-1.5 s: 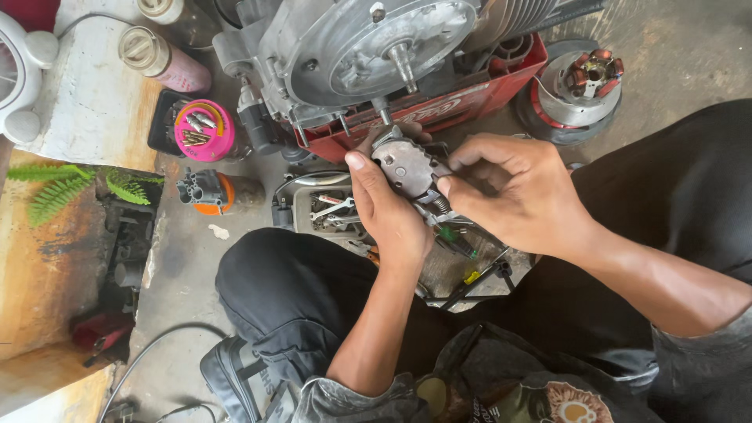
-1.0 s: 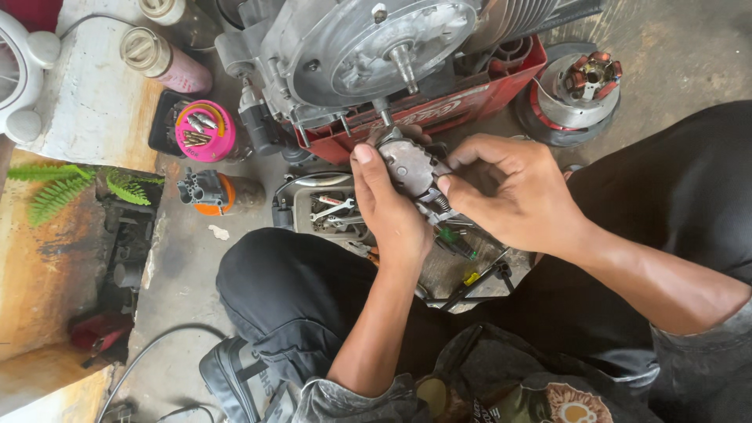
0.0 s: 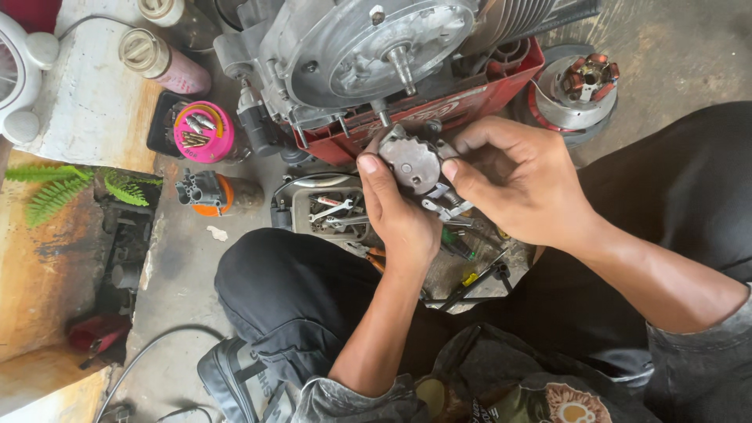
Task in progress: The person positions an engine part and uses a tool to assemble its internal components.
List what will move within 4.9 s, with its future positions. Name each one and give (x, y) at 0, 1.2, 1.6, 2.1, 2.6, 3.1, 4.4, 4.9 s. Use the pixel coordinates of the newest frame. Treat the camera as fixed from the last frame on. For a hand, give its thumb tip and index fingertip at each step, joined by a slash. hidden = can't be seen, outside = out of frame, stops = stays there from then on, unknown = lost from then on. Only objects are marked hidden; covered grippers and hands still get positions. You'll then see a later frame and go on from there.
grey metal gear selector housing: (418, 169) (413, 168) (414, 168) (419, 164) (425, 153) (426, 155) (393, 178) (398, 169)
small folded piece of sandpaper: hidden hidden hidden hidden hidden hidden (457, 238) (482, 213)
left hand: (364, 164)/(391, 129) (359, 161)/(380, 128) (358, 163)/(378, 131) (367, 160)/(385, 128) (423, 169)/(389, 110) (423, 165)/(391, 123) (340, 178)/(375, 150) (349, 171)/(382, 139)
right hand: (450, 164)/(457, 167) (446, 167)/(453, 169) (444, 171)/(454, 176) (449, 160)/(461, 164) (463, 151)/(467, 153) (462, 150)/(469, 152) (417, 224)/(430, 213) (429, 197)/(441, 192)

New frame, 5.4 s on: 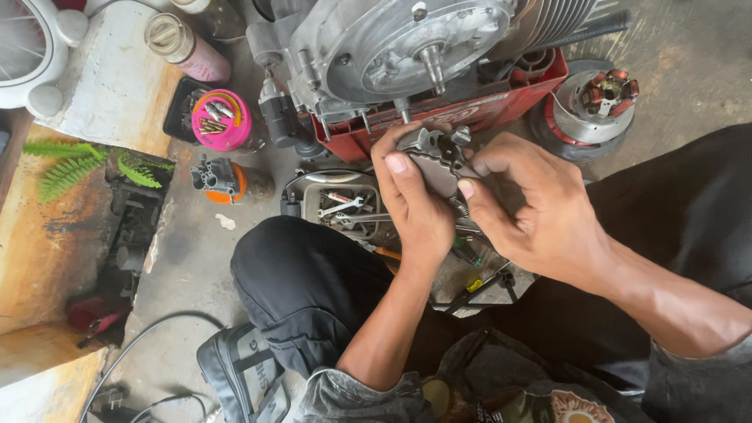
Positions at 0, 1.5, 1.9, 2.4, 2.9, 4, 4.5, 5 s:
grey metal gear selector housing: (435, 165) (458, 156) (461, 159) (476, 150) (471, 147) (447, 183) (448, 186) (448, 190)
small folded piece of sandpaper: hidden (514, 124) (543, 118) (534, 151) (527, 167) (499, 210) (496, 213) (494, 214)
left hand: (394, 161)/(417, 132) (423, 150)/(440, 126) (504, 181)/(433, 146) (473, 194)/(451, 99) (487, 197)/(433, 127) (472, 220)/(431, 173) (478, 207)/(430, 180) (475, 208)/(432, 181)
right hand: (469, 182)/(481, 178) (522, 143)/(511, 144) (539, 136)/(534, 129) (537, 175)/(539, 161) (520, 178)/(530, 161) (506, 209)/(505, 190) (504, 220)/(501, 199) (504, 224)/(502, 202)

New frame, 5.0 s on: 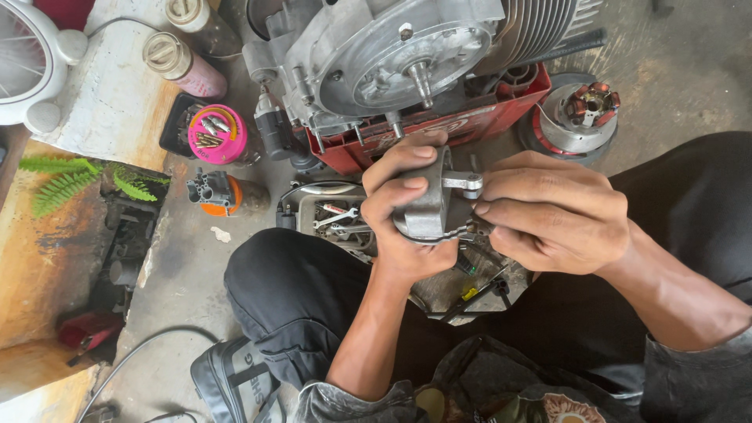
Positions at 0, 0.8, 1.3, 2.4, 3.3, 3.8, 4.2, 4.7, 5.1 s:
grey metal gear selector housing: (432, 199) (438, 198) (437, 195) (438, 195) (441, 194) (449, 191) (448, 190) (450, 189) (455, 189)
small folded piece of sandpaper: (477, 221) (475, 213) (476, 211) (474, 210) (507, 217) (491, 206) (494, 211) (491, 219) (496, 218)
left hand: (458, 215)/(417, 190) (461, 222)/(433, 186) (454, 207)/(430, 181) (458, 232)/(424, 184) (469, 227)/(415, 189) (453, 196)/(424, 189) (453, 196)/(424, 187) (462, 184)/(432, 187) (460, 192)/(435, 186)
right hand: (487, 230)/(485, 209) (495, 228)/(492, 211) (496, 221)/(491, 207) (493, 217)/(488, 210) (515, 220)/(512, 197) (506, 219)/(497, 202) (501, 219)/(503, 203) (499, 212)/(493, 202) (505, 217)/(507, 201)

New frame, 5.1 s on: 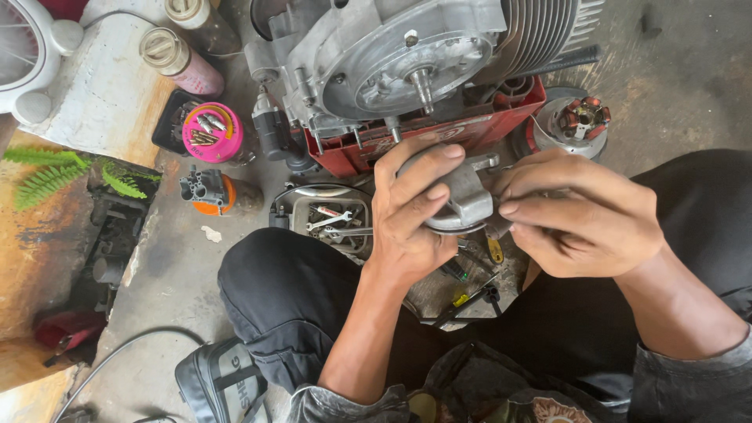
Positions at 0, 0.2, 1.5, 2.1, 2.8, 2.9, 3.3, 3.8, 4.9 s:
grey metal gear selector housing: (458, 192) (459, 191) (466, 184) stops
small folded piece of sandpaper: (497, 222) (489, 227) (481, 222) (496, 221) (488, 222) (491, 224) (479, 223) (490, 225) (484, 223)
left hand: (463, 195)/(441, 188) (464, 194)/(454, 174) (480, 181)/(471, 162) (425, 199)/(472, 167) (510, 201)/(479, 164) (492, 187)/(477, 167) (494, 195)/(474, 164) (459, 192)/(471, 170) (503, 201)/(472, 167)
right hand: (506, 221)/(509, 206) (497, 208)/(500, 209) (503, 202)/(501, 206) (526, 208)/(518, 208) (512, 210)/(506, 213) (519, 210)/(510, 213) (503, 207)/(503, 212) (519, 210)/(508, 212) (511, 213)/(502, 207)

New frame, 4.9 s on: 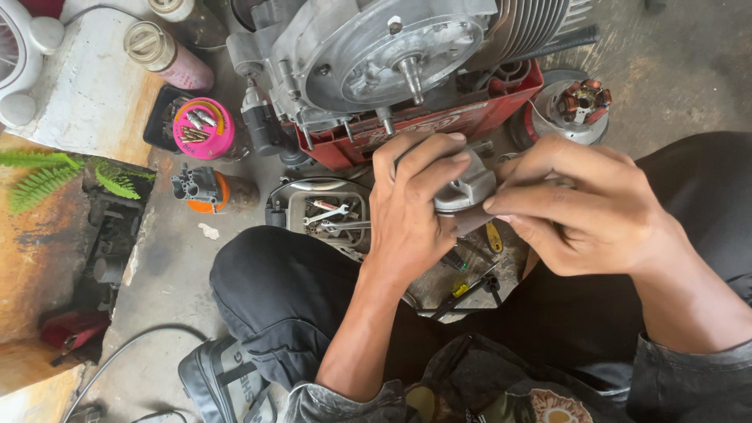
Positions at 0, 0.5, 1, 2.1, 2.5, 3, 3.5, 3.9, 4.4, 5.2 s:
small folded piece of sandpaper: (474, 219) (467, 220) (480, 217) (464, 216) (478, 213) (460, 213) (483, 215) (456, 213) (476, 207) (468, 204)
left hand: (494, 193)/(460, 160) (492, 199)/(464, 160) (430, 198)/(456, 162) (458, 180)/(465, 155) (442, 196)/(456, 158) (463, 179)/(462, 151) (440, 199)/(456, 162) (464, 174)/(462, 151) (436, 205)/(456, 152) (461, 187)/(461, 149)
right hand: (501, 207)/(493, 201) (492, 210)/(487, 204) (509, 205)/(500, 202) (490, 196)/(487, 201) (505, 203)/(495, 196) (486, 193)/(484, 201) (512, 203)/(501, 200) (486, 189)/(482, 203) (502, 195)/(497, 191) (493, 193)/(491, 190)

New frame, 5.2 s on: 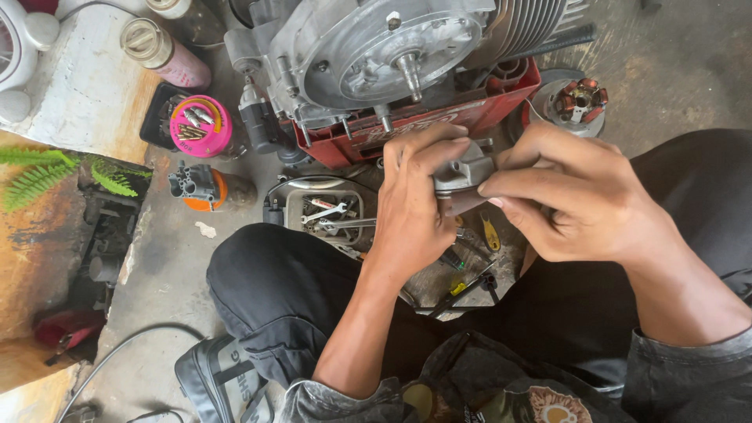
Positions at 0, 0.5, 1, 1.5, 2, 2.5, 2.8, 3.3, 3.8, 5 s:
grey metal gear selector housing: (458, 166) (451, 164) (450, 174) (440, 170) (441, 177) (441, 179) stops
small folded piece of sandpaper: (468, 201) (456, 201) (477, 207) (492, 194) (497, 194) (492, 201) (487, 199) (500, 182) (500, 186) (491, 201)
left hand: (460, 185)/(461, 146) (438, 189)/(454, 143) (430, 194)/(448, 155) (412, 186)/(458, 148) (419, 197)/(431, 150) (412, 202)/(438, 148) (412, 197)/(443, 143) (436, 185)/(437, 148) (430, 201)/(434, 148) (425, 212)/(439, 153)
right hand: (493, 190)/(490, 187) (480, 186)/(473, 188) (503, 195)/(496, 192) (504, 186)/(499, 169) (500, 192)/(503, 177) (513, 193)/(496, 180) (501, 186)/(497, 182) (509, 174)/(501, 159) (518, 186)/(499, 165) (498, 184)/(498, 184)

